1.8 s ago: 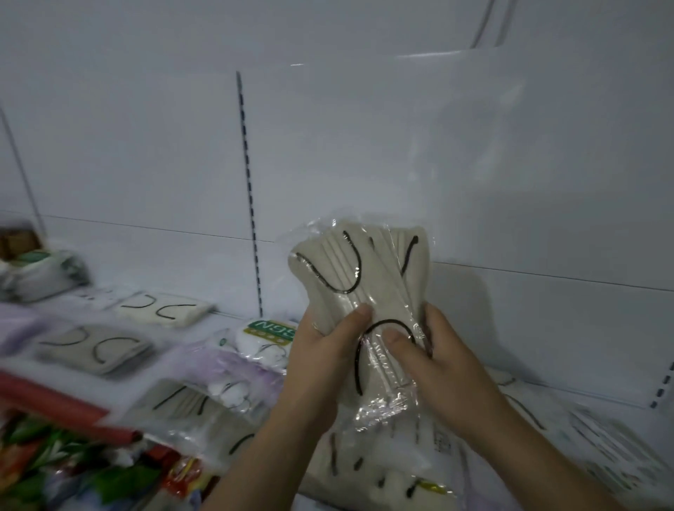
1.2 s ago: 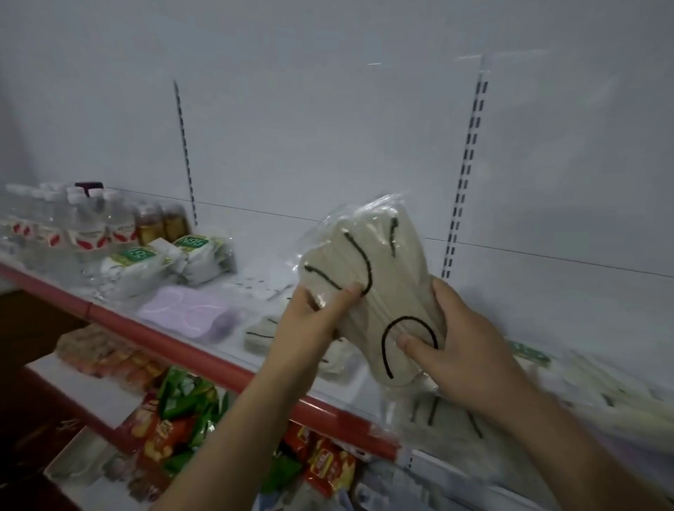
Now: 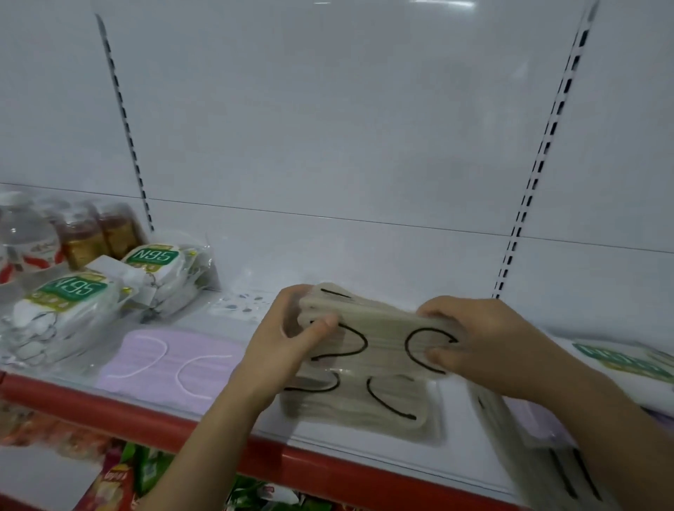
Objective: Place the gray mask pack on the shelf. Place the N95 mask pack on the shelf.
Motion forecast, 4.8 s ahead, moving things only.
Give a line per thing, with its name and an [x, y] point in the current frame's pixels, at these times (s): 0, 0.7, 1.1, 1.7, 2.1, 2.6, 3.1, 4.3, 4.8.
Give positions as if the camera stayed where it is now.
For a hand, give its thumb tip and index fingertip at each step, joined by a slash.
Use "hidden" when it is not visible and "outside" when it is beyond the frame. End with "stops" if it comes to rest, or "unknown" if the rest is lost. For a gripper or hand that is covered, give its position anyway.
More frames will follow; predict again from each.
gray mask pack: [379, 335] [386, 341] [367, 371] [365, 379] [366, 380] [354, 375] stops
N95 mask pack: [621, 369] [621, 369] [621, 369] [621, 369] [621, 369] [621, 369] [622, 373] [282, 266] [123, 222]
left hand: [333, 323]/[323, 295] [332, 329]/[321, 296] [350, 369]/[331, 311] [334, 440]/[367, 341] [340, 433]/[370, 330] [461, 341]/[458, 313] [618, 368]/[577, 348] [235, 283]/[226, 261] [83, 297]/[89, 278]
right hand: [429, 353]/[416, 325] [425, 346]/[462, 302] [405, 367]/[432, 376] [409, 367]/[444, 344] [409, 362]/[449, 342] [483, 358]/[496, 322] outside/[657, 394] [315, 293]/[351, 229] [148, 242]/[177, 195]

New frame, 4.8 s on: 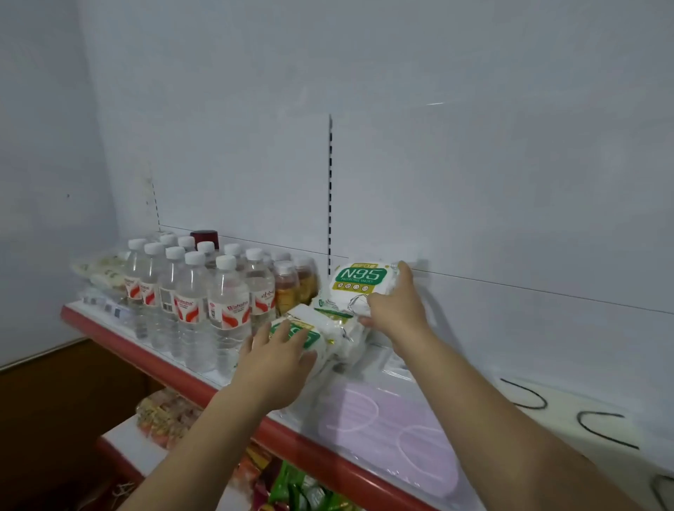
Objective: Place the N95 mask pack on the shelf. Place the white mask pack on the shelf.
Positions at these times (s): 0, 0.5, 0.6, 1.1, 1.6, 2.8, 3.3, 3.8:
N95 mask pack: [361, 284] [329, 300] stops
left hand: [313, 346]/[307, 326] [311, 338]/[305, 322] [316, 332]/[308, 312] [530, 349]/[522, 328] outside outside outside outside
right hand: [369, 302]/[388, 260] [337, 305]/[350, 300] [342, 303]/[355, 294] [544, 347]/[538, 333] outside outside outside outside

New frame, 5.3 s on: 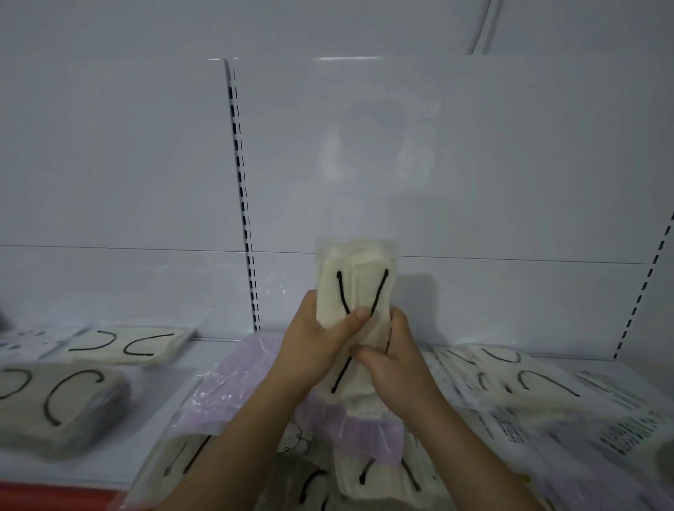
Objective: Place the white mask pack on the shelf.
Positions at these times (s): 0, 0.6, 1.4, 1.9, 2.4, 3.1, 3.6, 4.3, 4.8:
white mask pack with black loops: [355, 321] [257, 286] [147, 322] [158, 338] [163, 330] stops
white mask pack with black loops: [511, 377] [511, 377] [511, 377] [511, 377] [511, 377] [511, 377] [502, 374] [502, 371] [490, 370]
left hand: [368, 303]/[349, 289] [218, 256]/[229, 256] [68, 312]/[66, 307] [101, 319]/[89, 327] [116, 274]/[114, 283] [402, 303]/[406, 318] [463, 383]/[462, 362] [485, 361]/[465, 359] [440, 358]/[447, 353]
right hand: [358, 343]/[368, 306] [293, 321]/[297, 311] [155, 311]/[162, 317] [162, 321]/[170, 335] [172, 284]/[182, 306] [461, 316]/[458, 304] [505, 408]/[503, 388] [499, 396]/[525, 397] [496, 412]/[483, 377]

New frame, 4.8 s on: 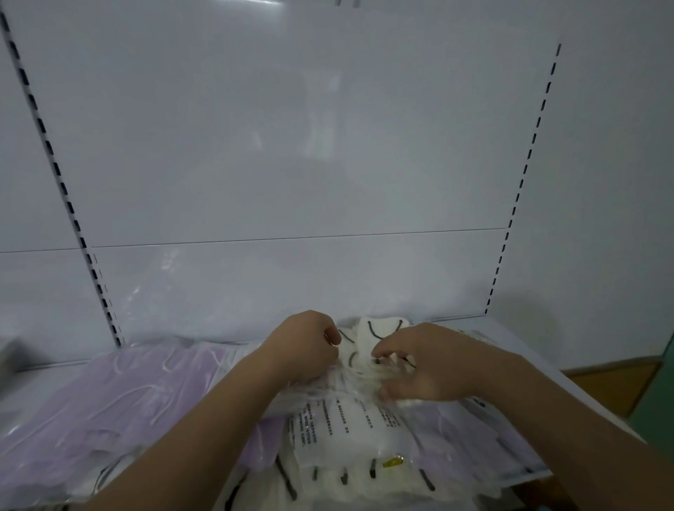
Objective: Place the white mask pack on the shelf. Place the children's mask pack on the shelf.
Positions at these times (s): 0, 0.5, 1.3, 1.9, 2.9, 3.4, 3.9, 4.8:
white mask pack with black loops: [371, 350] [373, 314] [343, 287] [315, 337] outside outside stops
left hand: [329, 342]/[337, 336] [321, 321]/[332, 317] [349, 282]/[338, 263] [327, 325]/[328, 316] outside outside outside outside
right hand: [378, 391]/[369, 355] [405, 307]/[413, 318] [360, 295]/[356, 279] [335, 369]/[327, 337] outside outside outside [17, 324]/[32, 320]

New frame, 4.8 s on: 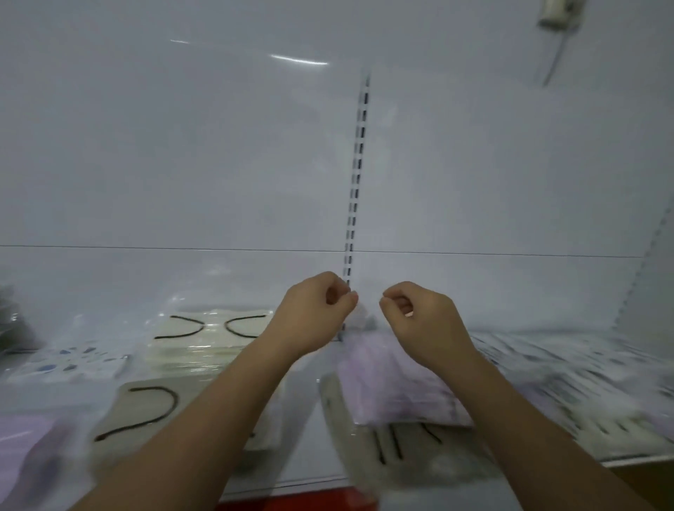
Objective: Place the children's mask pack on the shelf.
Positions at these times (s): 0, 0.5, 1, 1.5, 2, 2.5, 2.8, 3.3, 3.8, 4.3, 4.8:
children's patterned mask pack: [537, 353] [537, 353] [535, 365] [503, 350] [425, 355] [402, 359] [403, 357] [410, 348] [417, 319] [453, 275] [457, 347]
left hand: [354, 290]/[350, 294] [523, 329]/[528, 330] [614, 360]/[596, 338] [607, 371]/[577, 347] [524, 337]/[526, 331] [464, 336]/[454, 351] [458, 338]/[472, 353] [471, 326]/[479, 337] [509, 279]/[500, 320] [610, 299]/[565, 278] [588, 341]/[587, 316]
right hand: [385, 299]/[384, 298] [609, 318]/[593, 305] [665, 381]/[631, 347] [633, 337]/[651, 353] [602, 374]/[569, 351] [564, 338]/[566, 347] [548, 387]/[511, 340] [511, 377]/[509, 350] [536, 319]/[523, 308] [609, 356]/[592, 302] [629, 351]/[618, 288]

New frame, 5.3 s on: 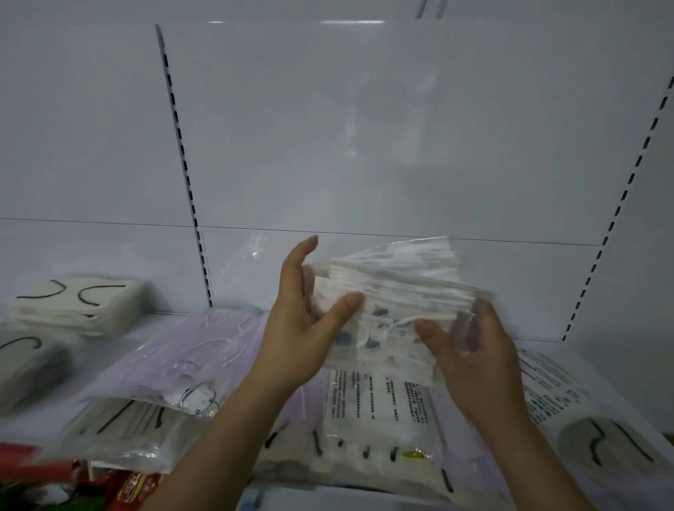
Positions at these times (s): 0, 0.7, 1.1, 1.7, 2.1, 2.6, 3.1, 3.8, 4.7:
children's patterned mask pack: [390, 316] [385, 356] [390, 339] [387, 370] [381, 375] [382, 380] [308, 352] outside outside
left hand: [359, 297]/[321, 242] [368, 349]/[333, 285] [370, 334]/[334, 264] [361, 379]/[326, 291] [357, 374]/[321, 295] [354, 390]/[340, 325] [261, 344]/[256, 325] outside outside
right hand: [421, 329]/[438, 310] [404, 377]/[429, 316] [410, 355]/[442, 305] [403, 407]/[464, 312] [405, 409]/[433, 350] [402, 403]/[423, 360] [329, 368]/[344, 329] outside outside

